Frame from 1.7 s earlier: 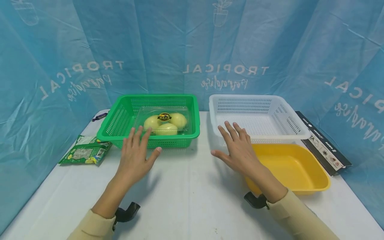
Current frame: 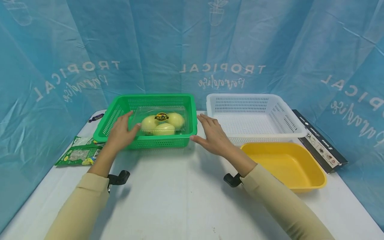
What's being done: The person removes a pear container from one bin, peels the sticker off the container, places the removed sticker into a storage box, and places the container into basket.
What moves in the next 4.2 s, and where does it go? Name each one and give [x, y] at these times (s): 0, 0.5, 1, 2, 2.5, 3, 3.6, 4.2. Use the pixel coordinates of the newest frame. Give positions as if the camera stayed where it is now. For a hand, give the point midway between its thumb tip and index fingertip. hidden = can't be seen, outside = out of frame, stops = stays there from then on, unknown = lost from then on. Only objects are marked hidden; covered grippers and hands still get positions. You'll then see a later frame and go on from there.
left hand: [133, 117] [132, 115] [132, 114] [135, 116] [138, 117] [139, 117] [138, 115] [139, 109]

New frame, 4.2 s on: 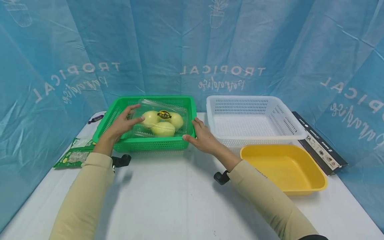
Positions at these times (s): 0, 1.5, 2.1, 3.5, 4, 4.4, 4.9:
clear plastic container of pears: [162, 120] [159, 117] [149, 110] [153, 146] [158, 171] [161, 181] [166, 183]
black and yellow sticker: [164, 115] [164, 113] [152, 101] [152, 136] [157, 160] [161, 170] [166, 172]
left hand: [139, 111] [136, 104] [116, 98] [106, 144] [110, 165] [118, 173] [126, 174]

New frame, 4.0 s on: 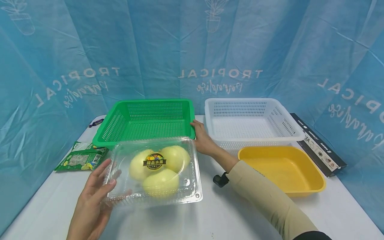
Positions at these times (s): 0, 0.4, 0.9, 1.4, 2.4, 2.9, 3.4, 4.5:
clear plastic container of pears: [155, 172] [158, 182] [164, 184] [168, 183] [179, 181] stops
black and yellow sticker: [154, 161] [158, 171] [164, 174] [169, 173] [179, 171] stops
left hand: [109, 167] [116, 175] [125, 176] [132, 173] [146, 174] stops

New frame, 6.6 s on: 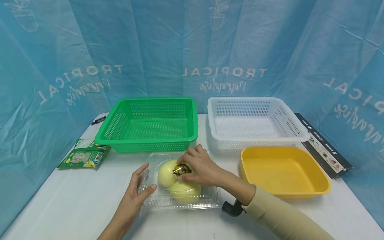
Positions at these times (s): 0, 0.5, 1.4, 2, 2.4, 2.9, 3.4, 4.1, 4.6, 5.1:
black and yellow sticker: [182, 171] [182, 171] [182, 170] [181, 171] [182, 168] [196, 158] [220, 152] [244, 152] [259, 154] [269, 157]
right hand: [175, 171] [175, 172] [176, 172] [177, 171] [178, 169] [193, 159] [216, 152] [240, 152] [254, 153] [264, 156]

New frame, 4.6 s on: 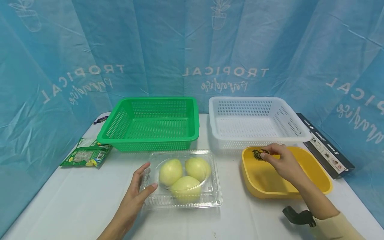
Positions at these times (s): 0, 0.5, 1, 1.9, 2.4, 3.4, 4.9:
black and yellow sticker: [260, 154] [270, 157] [275, 160] [273, 169] [273, 172] stops
right hand: [255, 153] [265, 156] [269, 159] [267, 168] [267, 171] [265, 166] [288, 142]

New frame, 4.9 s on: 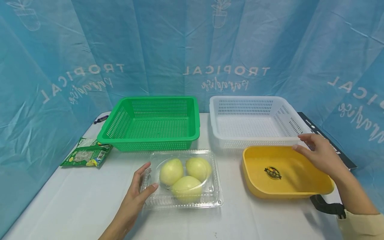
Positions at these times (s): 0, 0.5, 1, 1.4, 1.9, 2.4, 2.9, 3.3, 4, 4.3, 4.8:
clear plastic container of pears: [184, 179] [184, 179] [184, 179] [184, 179] [184, 179] [184, 179] [183, 180] [183, 180] [185, 180] [186, 180] [190, 173]
right hand: [289, 141] [291, 132] [293, 127] stops

